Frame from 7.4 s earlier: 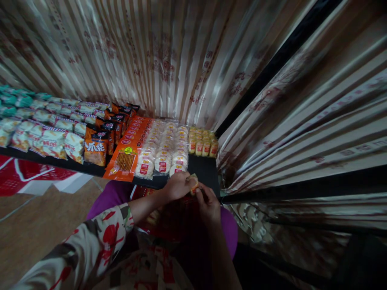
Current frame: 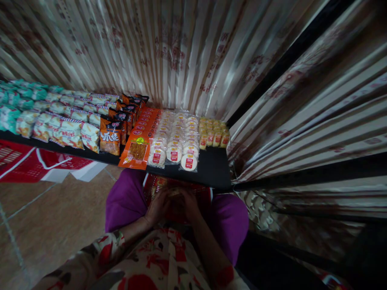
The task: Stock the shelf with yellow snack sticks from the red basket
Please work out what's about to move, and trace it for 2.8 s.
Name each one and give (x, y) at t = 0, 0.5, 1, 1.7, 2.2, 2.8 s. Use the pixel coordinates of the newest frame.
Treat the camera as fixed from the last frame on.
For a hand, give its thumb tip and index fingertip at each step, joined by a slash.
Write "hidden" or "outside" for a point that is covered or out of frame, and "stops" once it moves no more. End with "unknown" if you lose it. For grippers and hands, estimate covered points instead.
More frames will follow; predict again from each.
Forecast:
yellow snack pack with red label: (174, 193) (178, 196) (182, 193) (183, 195) (186, 197) (200, 186)
left hand: (166, 200)/(170, 192) (171, 201)/(173, 196) (173, 195)/(174, 192) (176, 189)/(178, 188) (182, 186)/(184, 187) (198, 179)/(199, 181)
right hand: (181, 190)/(180, 188) (184, 189)/(183, 189) (189, 184)/(185, 192) (191, 189)/(188, 195) (194, 194)/(188, 192) (200, 191)/(200, 186)

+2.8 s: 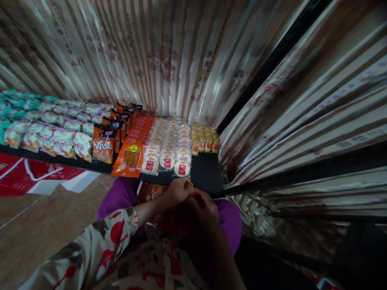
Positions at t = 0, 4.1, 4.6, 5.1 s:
yellow snack pack with red label: (192, 192) (204, 148) stops
right hand: (192, 197)/(192, 192) (203, 153)/(204, 154) unknown

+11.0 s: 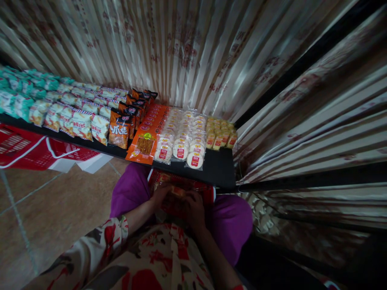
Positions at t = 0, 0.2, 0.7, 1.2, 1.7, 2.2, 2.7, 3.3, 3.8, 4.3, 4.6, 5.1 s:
yellow snack pack with red label: (178, 192) (181, 190) (188, 192) (198, 186) (209, 180) (217, 172) (223, 165) (228, 156) (229, 149) (229, 145) (229, 142) (229, 142)
left hand: (174, 188)/(174, 187) (176, 193)/(175, 190) (187, 200)/(180, 194) (193, 198)/(190, 192) (202, 191)/(202, 189) (206, 181)/(211, 181) (215, 170)/(219, 173) (223, 160)/(225, 164) unknown
right hand: (188, 200)/(182, 201) (191, 198)/(186, 197) (195, 196)/(194, 194) (200, 191)/(202, 188) (205, 186)/(212, 182) (213, 177)/(220, 173) (220, 170)/(225, 166) (226, 160)/(230, 157) (228, 154)/(232, 151) unknown

